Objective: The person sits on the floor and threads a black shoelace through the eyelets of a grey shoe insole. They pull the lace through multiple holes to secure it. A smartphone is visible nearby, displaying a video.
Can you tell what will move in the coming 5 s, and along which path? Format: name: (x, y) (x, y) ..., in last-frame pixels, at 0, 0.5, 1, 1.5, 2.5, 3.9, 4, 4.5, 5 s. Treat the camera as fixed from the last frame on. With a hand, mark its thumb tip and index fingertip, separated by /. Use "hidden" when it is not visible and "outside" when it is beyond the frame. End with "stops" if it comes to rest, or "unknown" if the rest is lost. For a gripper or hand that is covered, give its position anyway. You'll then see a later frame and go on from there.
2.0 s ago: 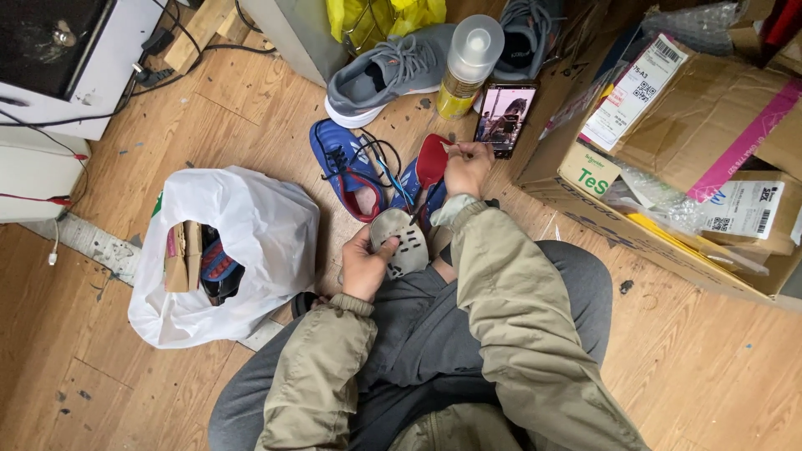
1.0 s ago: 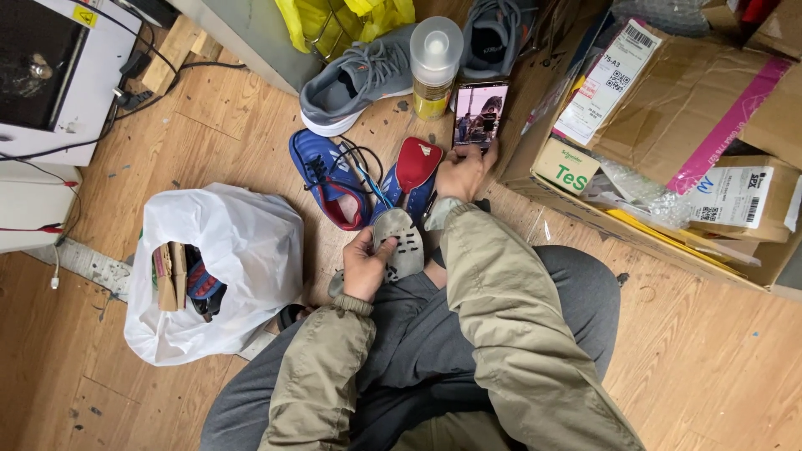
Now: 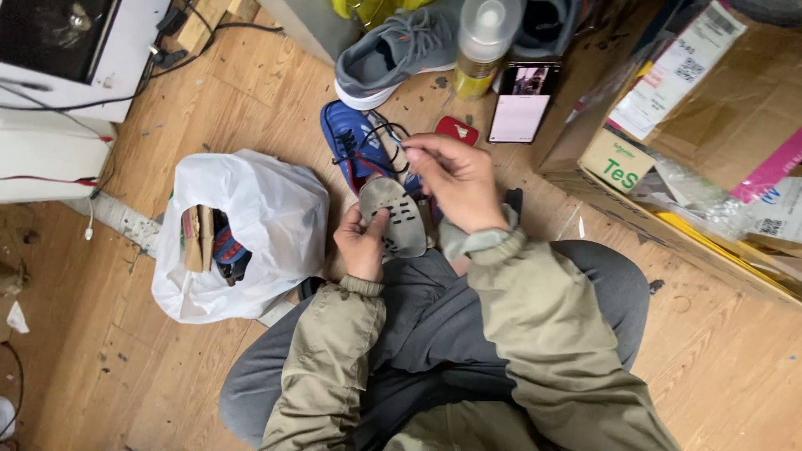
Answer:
grey perforated insole: (393, 217) (393, 225) (385, 211) (378, 212) (370, 229) (332, 257) (326, 252) (334, 239) (333, 239)
black shoelace: (406, 178) (399, 218) (392, 215) (391, 220) (387, 233) (343, 252) (335, 246) (342, 233) (341, 234)
left hand: (384, 211)/(376, 201) (387, 224)/(377, 210) (385, 224)/(376, 210) (385, 223)/(376, 212) (360, 226)/(356, 224) (323, 238)/(315, 238) (315, 231)/(309, 233) (324, 218)/(319, 222) (325, 218)/(319, 222)
right hand: (411, 153)/(404, 143) (410, 207)/(406, 202) (402, 206)/(401, 206) (399, 203)/(394, 192) (379, 207)/(371, 209) (450, 144)/(482, 123) (459, 138)/(497, 124) (466, 127)/(501, 116) (462, 126)/(501, 109)

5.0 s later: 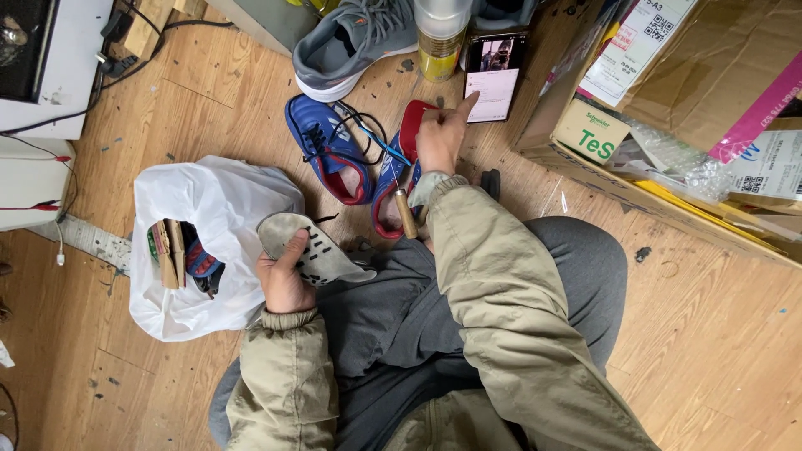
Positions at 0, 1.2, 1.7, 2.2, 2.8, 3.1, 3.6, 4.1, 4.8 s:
right hand: (436, 116)/(475, 94) (413, 124)/(462, 90) (433, 121)/(474, 87) (437, 116)/(476, 99) (443, 119)/(485, 108) (438, 114)/(484, 83) (438, 116)/(483, 82) (441, 108)/(485, 62) (443, 116)/(487, 97)

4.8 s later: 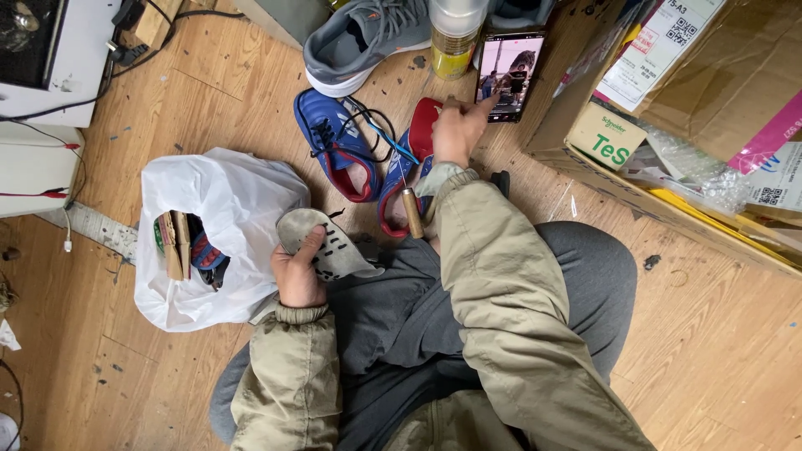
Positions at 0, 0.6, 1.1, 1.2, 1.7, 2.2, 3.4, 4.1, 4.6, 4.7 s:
grey perforated insole: (325, 246) (334, 249) (343, 257) (348, 260) (366, 262) (366, 255) (355, 259) (337, 252) (313, 246) (313, 247)
black shoelace: (332, 238) (340, 241) (354, 245) (360, 220) (390, 197) (372, 217) (349, 226) (342, 251) (323, 254) (323, 254)
left hand: (317, 227)/(311, 229) (324, 233)/(321, 236) (340, 247)/(332, 246) (347, 249)/(339, 247) (364, 255)/(361, 249) (355, 255)/(354, 240) (339, 244)/(336, 241) (308, 241)/(308, 238) (293, 249)/(294, 241) (291, 249)/(291, 240)
right hand: (455, 112)/(501, 95) (373, 173)/(354, 162) (370, 232)/(350, 234) (380, 204)/(351, 206) (403, 137)/(404, 117) (376, 199)/(366, 203) (359, 238)/(338, 226) (322, 233)/(298, 216) (317, 242)/(309, 244) (313, 242)/(309, 243)

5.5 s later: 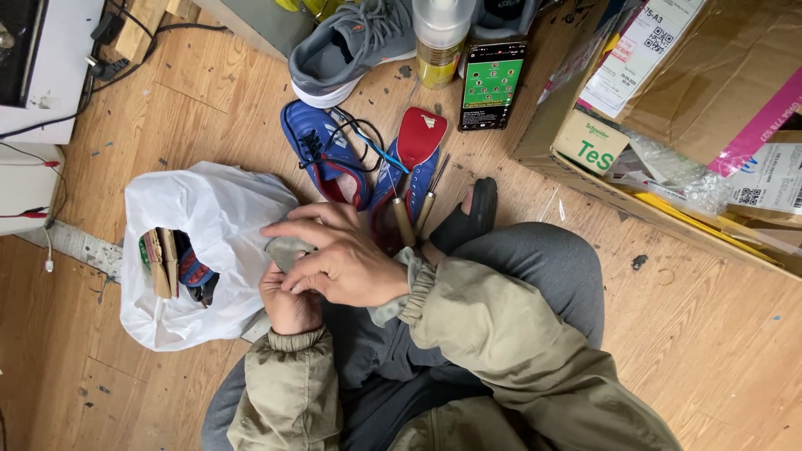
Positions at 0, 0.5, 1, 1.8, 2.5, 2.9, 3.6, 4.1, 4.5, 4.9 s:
grey perforated insole: (292, 256) (291, 246) (300, 242) (309, 250) (306, 252) (331, 260) (302, 269) (312, 260) (307, 254) (319, 253)
black shoelace: hidden hidden (297, 299) (303, 307) (308, 314) (335, 270) (299, 330) (296, 288) (315, 272) (327, 262)
left hand: (299, 260)/(296, 256) (305, 251)/(304, 252) (312, 247)/(309, 247) (322, 263)/(319, 260) (319, 261)/(320, 250) (316, 263)/(307, 252) (328, 264)/(325, 260) (333, 273)/(322, 263) (318, 260)/(315, 260) (326, 265)/(315, 257)
right hand: (284, 287)/(283, 286) (298, 311)/(301, 309) (305, 324)/(301, 335) (319, 267)/(324, 267) (305, 355)/(304, 347) (356, 230)/(316, 234) (304, 310)/(305, 304) (312, 282)/(299, 278) (315, 262)/(318, 264) (333, 244)/(334, 246)

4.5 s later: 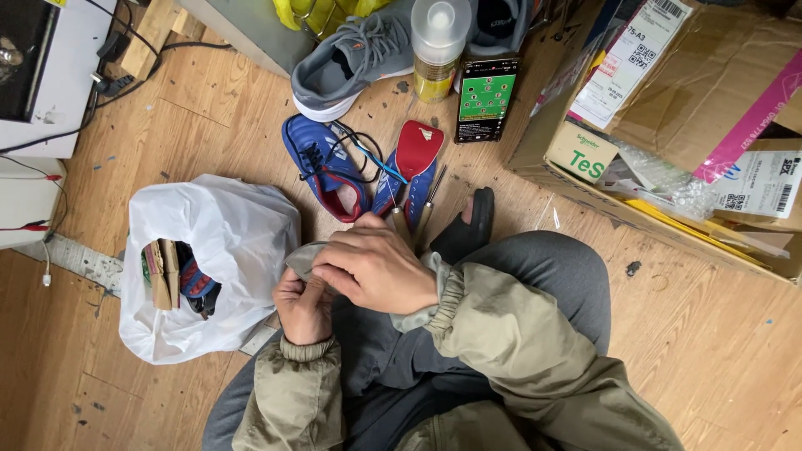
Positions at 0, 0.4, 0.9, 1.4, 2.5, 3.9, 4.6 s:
grey perforated insole: (308, 261) (319, 260) (323, 264) (319, 251) (339, 281) (354, 311) (363, 284)
black shoelace: (317, 278) (328, 268) (328, 262) (324, 269) (336, 281) (344, 248) (361, 235)
left hand: (318, 267)/(315, 267) (326, 273)/(316, 265) (328, 268)/(320, 265) (331, 269)/(327, 260) (314, 273)/(314, 265) (334, 297)/(336, 293) (343, 284)/(334, 267)
right hand: (318, 267)/(320, 270) (333, 251)/(335, 253) (336, 251)/(339, 253) (324, 258)/(337, 256) (327, 244)/(323, 254) (350, 204)/(346, 213) (359, 186)/(360, 184)

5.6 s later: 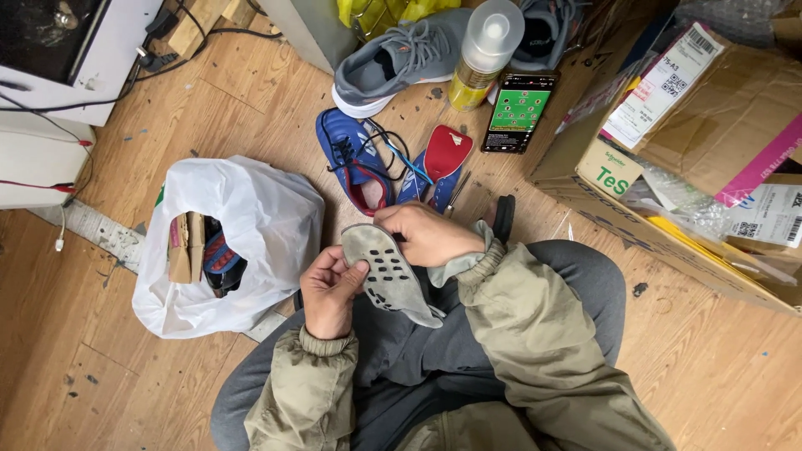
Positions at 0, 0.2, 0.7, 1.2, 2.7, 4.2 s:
grey perforated insole: (387, 271) (385, 274) (380, 286) (378, 280) (373, 263) (345, 238)
black shoelace: (390, 258) (384, 265) (376, 282) (373, 273) (374, 271) hidden
left hand: (365, 261)/(358, 254) (357, 257)/(352, 253) (355, 263)/(351, 258) (351, 255)/(342, 253) (348, 247)/(354, 240) (339, 244)/(348, 238)
right hand: (379, 250)/(380, 253) (382, 252)/(380, 256) (385, 249)/(375, 260) (380, 246)/(368, 247) (358, 250)/(355, 253) (345, 304)/(347, 311)

